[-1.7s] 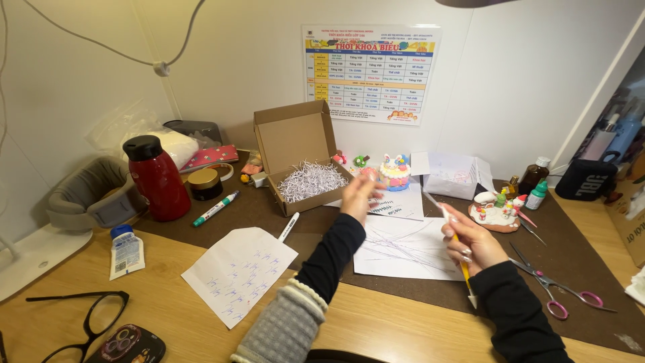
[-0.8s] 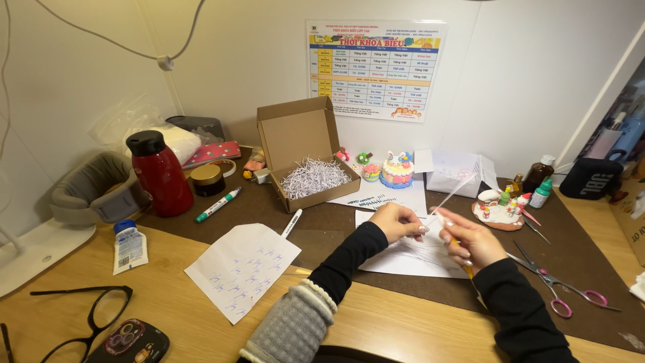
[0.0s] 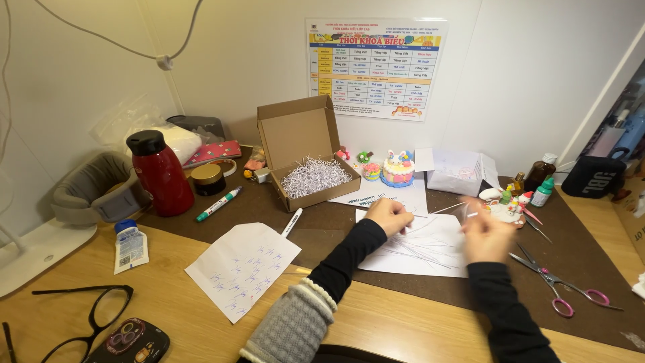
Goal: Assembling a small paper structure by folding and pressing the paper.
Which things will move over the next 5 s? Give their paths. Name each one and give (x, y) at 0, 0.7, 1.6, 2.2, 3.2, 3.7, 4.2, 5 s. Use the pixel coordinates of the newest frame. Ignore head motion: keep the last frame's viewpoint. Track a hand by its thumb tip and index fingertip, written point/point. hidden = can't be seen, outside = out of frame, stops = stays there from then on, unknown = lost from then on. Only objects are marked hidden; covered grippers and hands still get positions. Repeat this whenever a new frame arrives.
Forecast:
yellow sculpting tool with white tips: (467, 220) (449, 250) (466, 222) (462, 261) (471, 254) (451, 256) (449, 257) (463, 227)
thin white paper strips: (439, 211) (426, 221) (420, 217) hidden hidden hidden hidden hidden
left hand: (414, 220)/(410, 227) (419, 219)/(422, 223) (409, 217)/(410, 220) (316, 144)/(320, 140) (416, 213)/(420, 216) (419, 225)/(422, 230) (418, 220)/(423, 222) (412, 228)/(414, 233)
right hand: (472, 215)/(466, 202) (434, 226)/(425, 211) (470, 219)/(464, 197) (450, 219)/(443, 203) (465, 216)/(454, 194) (436, 228)/(424, 211) (431, 229)/(420, 212) (465, 220)/(450, 203)

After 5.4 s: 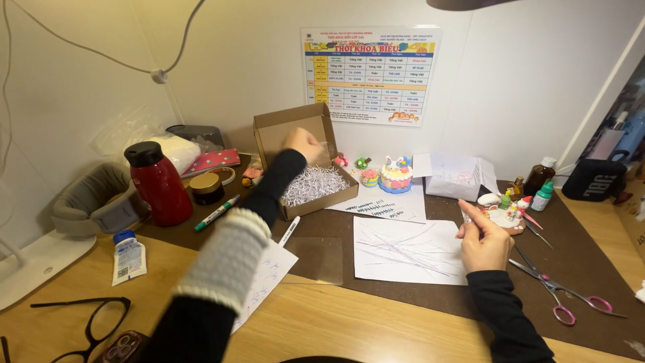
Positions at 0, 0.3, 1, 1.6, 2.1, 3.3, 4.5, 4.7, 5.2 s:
yellow sculpting tool with white tips: (467, 220) (462, 221) (461, 220) (457, 229) (459, 255) (447, 266) (469, 263) (448, 273) (449, 272)
thin white paper strips: hidden hidden (417, 252) (416, 215) (425, 202) (418, 220) (411, 221) (416, 226) (418, 226)
left hand: (321, 150)/(323, 150) (297, 151)/(302, 145) (405, 260)/(405, 251) (402, 222)/(402, 219) (407, 218)/(407, 216) (412, 221)/(414, 225) (397, 217)/(400, 217) (407, 223)/(410, 221) (410, 226)/(414, 227)
right hand: (473, 223)/(463, 202) (469, 223)/(459, 203) (465, 221)/(460, 205) (460, 223)/(456, 209) (444, 228)/(436, 210) (431, 232)/(430, 206) (459, 228)/(462, 209) (425, 238)/(416, 213) (428, 235)/(417, 215)

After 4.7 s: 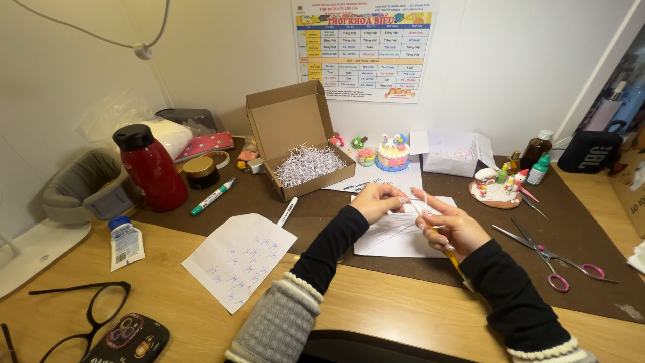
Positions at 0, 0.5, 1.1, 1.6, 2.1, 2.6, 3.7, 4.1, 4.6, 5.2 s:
yellow sculpting tool with white tips: (446, 249) (448, 248) (477, 229) (465, 237) (453, 247) (505, 196) (467, 194) (449, 203) (440, 247) (430, 238)
thin white paper strips: hidden hidden hidden hidden hidden hidden (369, 197) (377, 160) (404, 200) (406, 210)
left hand: (405, 202)/(408, 200) (408, 204)/(413, 205) (392, 193)/(395, 200) (405, 211)/(408, 217) (404, 204)/(408, 210) (345, 161)/(341, 163) (359, 196)/(360, 193) (368, 158)/(371, 152) (398, 204)/(399, 193) (400, 209)/(404, 211)
right hand: (424, 216)/(415, 191) (427, 212)/(416, 193) (471, 197)/(483, 174) (456, 209)/(443, 186) (429, 217)/(420, 190) (498, 199)/(504, 176) (469, 197)/(468, 178) (450, 201)/(446, 186) (420, 210)/(408, 198) (415, 217)/(406, 200)

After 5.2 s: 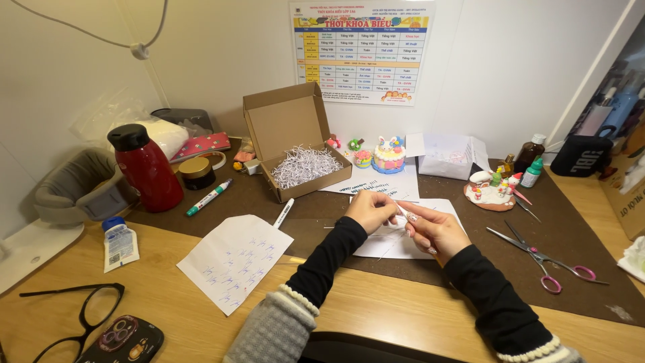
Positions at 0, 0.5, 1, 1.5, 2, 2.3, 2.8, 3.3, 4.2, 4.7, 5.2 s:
yellow sculpting tool with white tips: (425, 240) (452, 236) (477, 195) (430, 238) (442, 207) (439, 210) (437, 209) (437, 232) (431, 236) (444, 235) (489, 188)
thin white paper strips: hidden hidden hidden hidden hidden hidden (367, 192) (383, 180) (411, 214) (408, 200) (394, 223)
left hand: (396, 211)/(400, 213) (388, 196)/(391, 197) (390, 208)/(394, 212) (398, 213)/(401, 214) (302, 142)/(302, 142) (319, 154)/(324, 148) (361, 191)/(362, 189) (372, 174)/(374, 171) (399, 205)/(399, 210) (389, 197)/(395, 199) (385, 211)/(391, 216)
right hand: (410, 219)/(401, 202) (439, 208)/(440, 182) (478, 195)/(480, 174) (414, 218)/(404, 203) (443, 202)/(439, 188) (442, 203)/(437, 188) (436, 205)/(432, 192) (422, 210)/(414, 191) (418, 213)/(410, 196) (428, 211)/(425, 186) (491, 191)/(496, 167)

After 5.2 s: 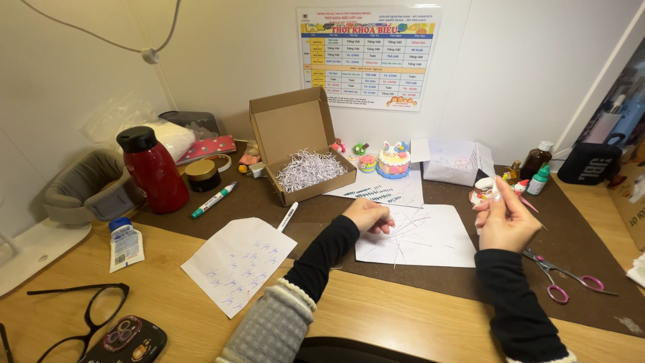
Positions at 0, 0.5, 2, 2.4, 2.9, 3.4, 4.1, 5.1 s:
yellow sculpting tool with white tips: (495, 197) (450, 219) (440, 256) (434, 256) (439, 253) (498, 199) (438, 252) (444, 249)
thin white paper strips: (398, 230) (416, 222) hidden hidden hidden hidden hidden hidden
thin white paper strips: hidden hidden (397, 203) (399, 216) (408, 221) (387, 218) (411, 220) hidden
left hand: (389, 218)/(395, 223) (401, 226)/(403, 231) (389, 199)/(393, 193) (394, 215)/(397, 212) (395, 216)/(400, 216) (373, 209)/(381, 216) (400, 217)/(404, 217) (372, 195)/(373, 196)
right hand: (497, 200)/(501, 176) (447, 212)/(443, 194) (416, 222)/(408, 199) (412, 225)/(401, 207) (419, 219)/(410, 201) (492, 205)/(502, 180) (418, 221)/(409, 205) (425, 218)/(419, 203)

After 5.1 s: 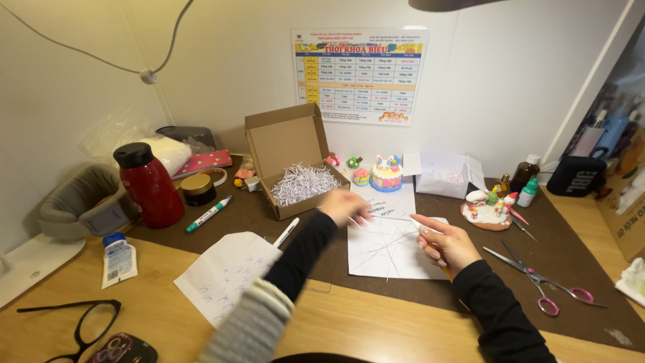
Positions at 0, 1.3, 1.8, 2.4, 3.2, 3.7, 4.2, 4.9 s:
yellow sculpting tool with white tips: (440, 262) (452, 260) (447, 260) (435, 267) (439, 268) (435, 256) (428, 260) (451, 238)
thin white paper strips: hidden (404, 218) (407, 235) (401, 237) (401, 235) (403, 238) (399, 237) (400, 248)
left hand: (368, 208)/(369, 209) (403, 206)/(402, 210) (393, 237)/(395, 235) (394, 234)/(397, 230) (395, 230)/(399, 229) (383, 232)/(380, 234) (400, 226)/(395, 212) (389, 234)/(395, 237)
right hand: (420, 231)/(415, 216) (440, 224)/(435, 213) (429, 223)/(421, 208) (413, 234)/(405, 217) (415, 232)/(405, 219) (419, 236)/(408, 220) (408, 241)/(400, 230) (449, 217)/(449, 196)

